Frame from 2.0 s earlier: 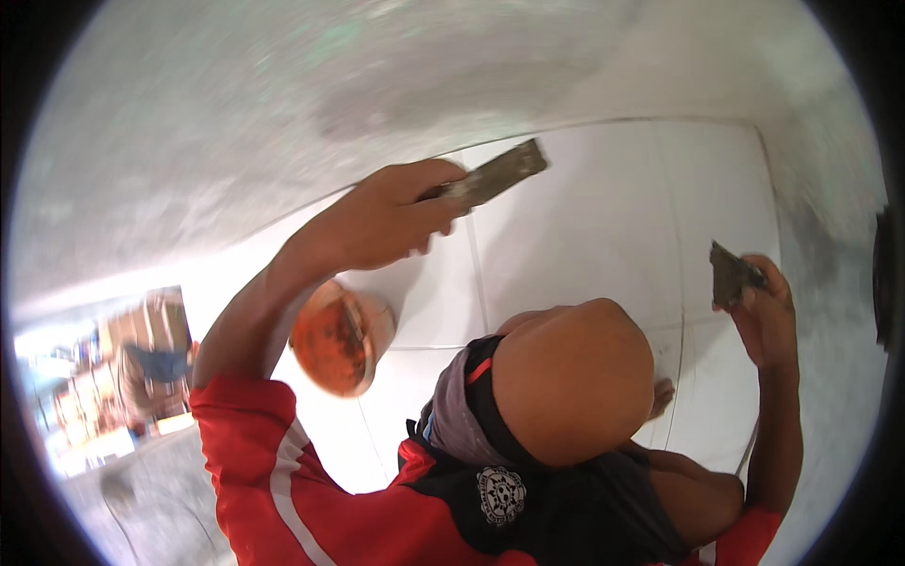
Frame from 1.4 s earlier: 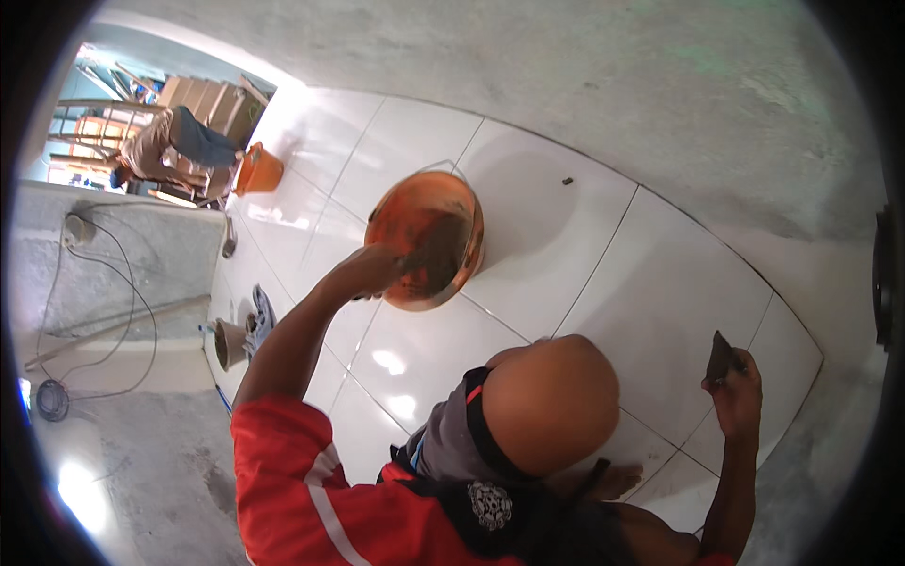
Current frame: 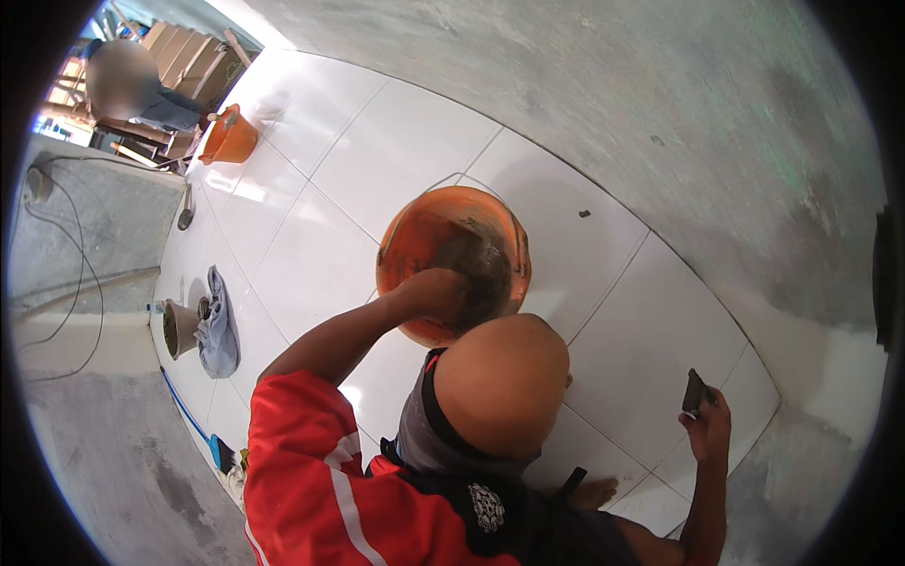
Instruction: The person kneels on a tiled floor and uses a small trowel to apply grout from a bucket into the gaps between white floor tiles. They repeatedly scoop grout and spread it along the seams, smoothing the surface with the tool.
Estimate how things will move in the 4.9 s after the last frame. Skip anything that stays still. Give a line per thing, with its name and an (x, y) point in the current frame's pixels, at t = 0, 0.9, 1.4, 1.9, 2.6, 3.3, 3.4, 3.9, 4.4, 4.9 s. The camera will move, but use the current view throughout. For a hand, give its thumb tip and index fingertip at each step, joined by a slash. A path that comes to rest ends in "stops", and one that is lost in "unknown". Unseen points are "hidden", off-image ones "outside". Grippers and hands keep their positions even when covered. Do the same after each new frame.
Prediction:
narrow metal putty knife: hidden (450, 297) (747, 344) (788, 406) (787, 344) (782, 337) (782, 335) (781, 342) (757, 455) (760, 483)
small dark grout scraper: (696, 392) (701, 378) (714, 394) (707, 395) (701, 377) (705, 375) (704, 371) (732, 388) (759, 500) (747, 513)
left hand: (464, 307)/(460, 294) (447, 298)/(464, 290) (754, 362)/(748, 344) (787, 412)/(782, 408) (785, 352)/(782, 345) (784, 346)/(776, 339) (783, 344)/(778, 337) (777, 357)/(775, 336) (760, 463)/(757, 445) (760, 492)/(752, 480)
right hand: (705, 402)/(704, 386) (711, 387)/(708, 370) (721, 407)/(723, 391) (716, 401)/(716, 393) (710, 383)/(706, 379) (714, 382)/(709, 373) (714, 380)/(709, 372) (740, 401)/(738, 378) (748, 512)/(763, 497) (734, 521)/(747, 515)

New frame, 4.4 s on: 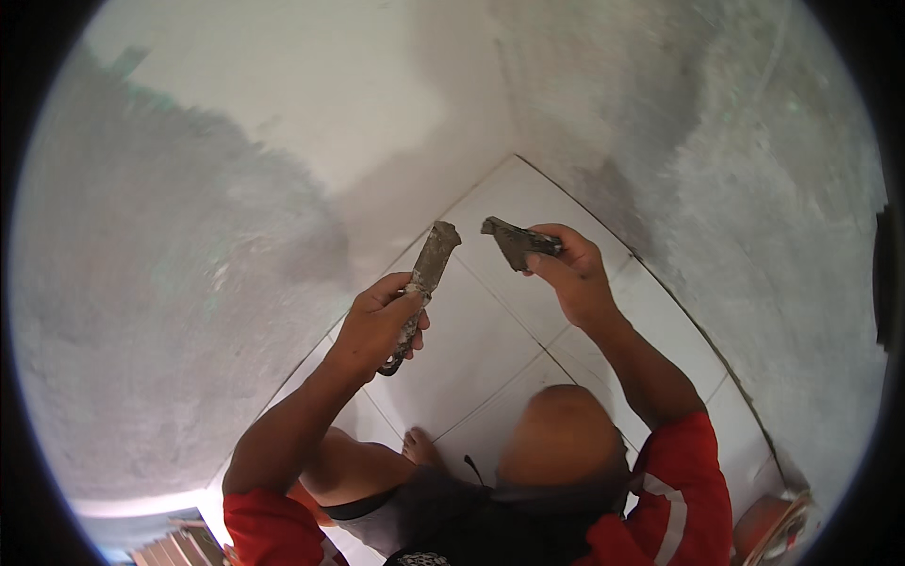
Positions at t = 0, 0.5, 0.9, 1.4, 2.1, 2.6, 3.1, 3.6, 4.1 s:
narrow metal putty knife: (420, 293) (462, 272) (461, 278) (458, 270) (436, 285) (429, 289) (424, 291) (422, 291) (415, 295)
small dark grout scraper: (518, 242) (542, 250) (521, 276) (552, 318) (592, 301) (621, 332) (670, 336) (640, 312) (615, 295)
left hand: (415, 297)/(422, 287) (458, 279)/(464, 281) (457, 281)/(463, 286) (459, 273)/(464, 276) (434, 286)/(442, 290) (428, 291)/(437, 291) (422, 292)/(432, 293) (419, 291)/(429, 289) (412, 294)/(424, 290)
right hand: (529, 257)/(523, 230) (547, 270)/(547, 248) (530, 291)/(527, 267) (565, 328)/(558, 312) (603, 304)/(601, 294) (629, 339)/(630, 328) (663, 334)/(664, 340) (636, 313)/(642, 312) (609, 301)/(618, 298)

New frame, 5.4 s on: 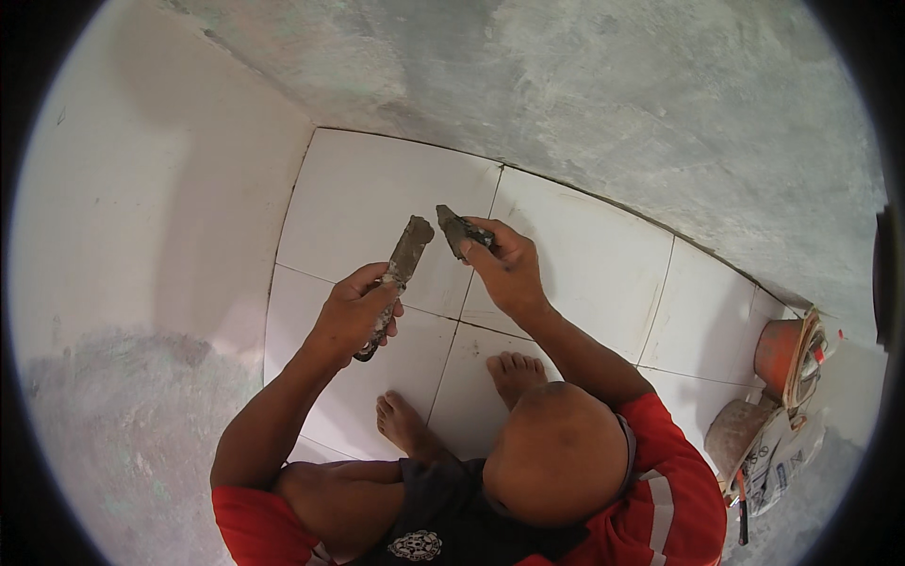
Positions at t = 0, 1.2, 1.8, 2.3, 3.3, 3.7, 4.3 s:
narrow metal putty knife: (393, 283) (375, 303) (364, 296) (374, 290) (377, 300) (384, 293) (371, 295)
small dark grout scraper: (462, 232) (602, 208) (622, 219) (568, 204) (421, 266) (457, 247) (517, 250)
left hand: (396, 287)/(401, 278) (378, 303)/(381, 300) (366, 299)/(370, 291) (378, 293)/(381, 282) (383, 283)/(390, 285) (388, 288)/(394, 288) (377, 291)/(382, 289)
right hand: (465, 244)/(463, 228) (591, 207)/(596, 211) (615, 221)/(616, 219) (567, 209)/(572, 202) (440, 290)/(421, 263) (466, 267)/(459, 247) (530, 256)/(523, 244)

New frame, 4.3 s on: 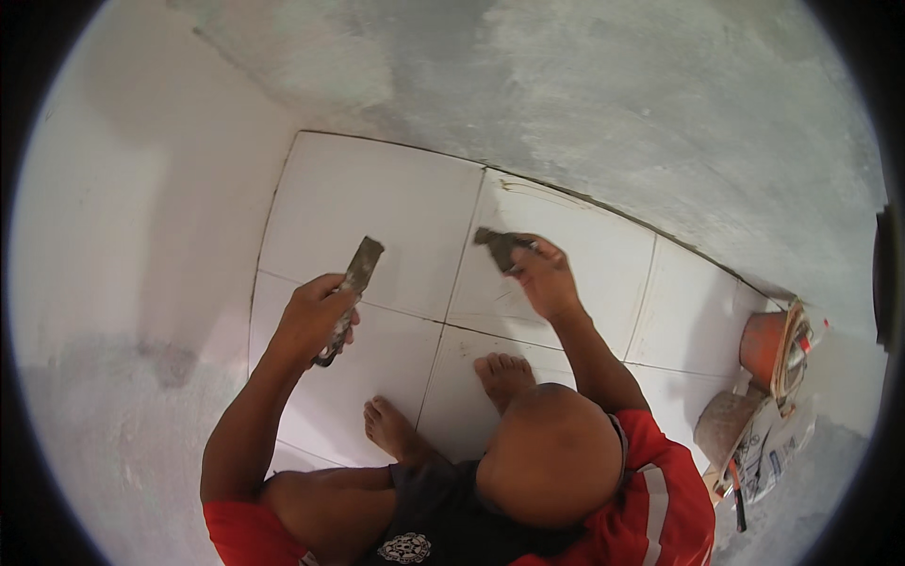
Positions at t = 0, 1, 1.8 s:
small dark grout scraper: (501, 248) (549, 199) (396, 283)
right hand: (515, 253)/(507, 241) (545, 201)/(553, 196) (420, 308)/(395, 279)

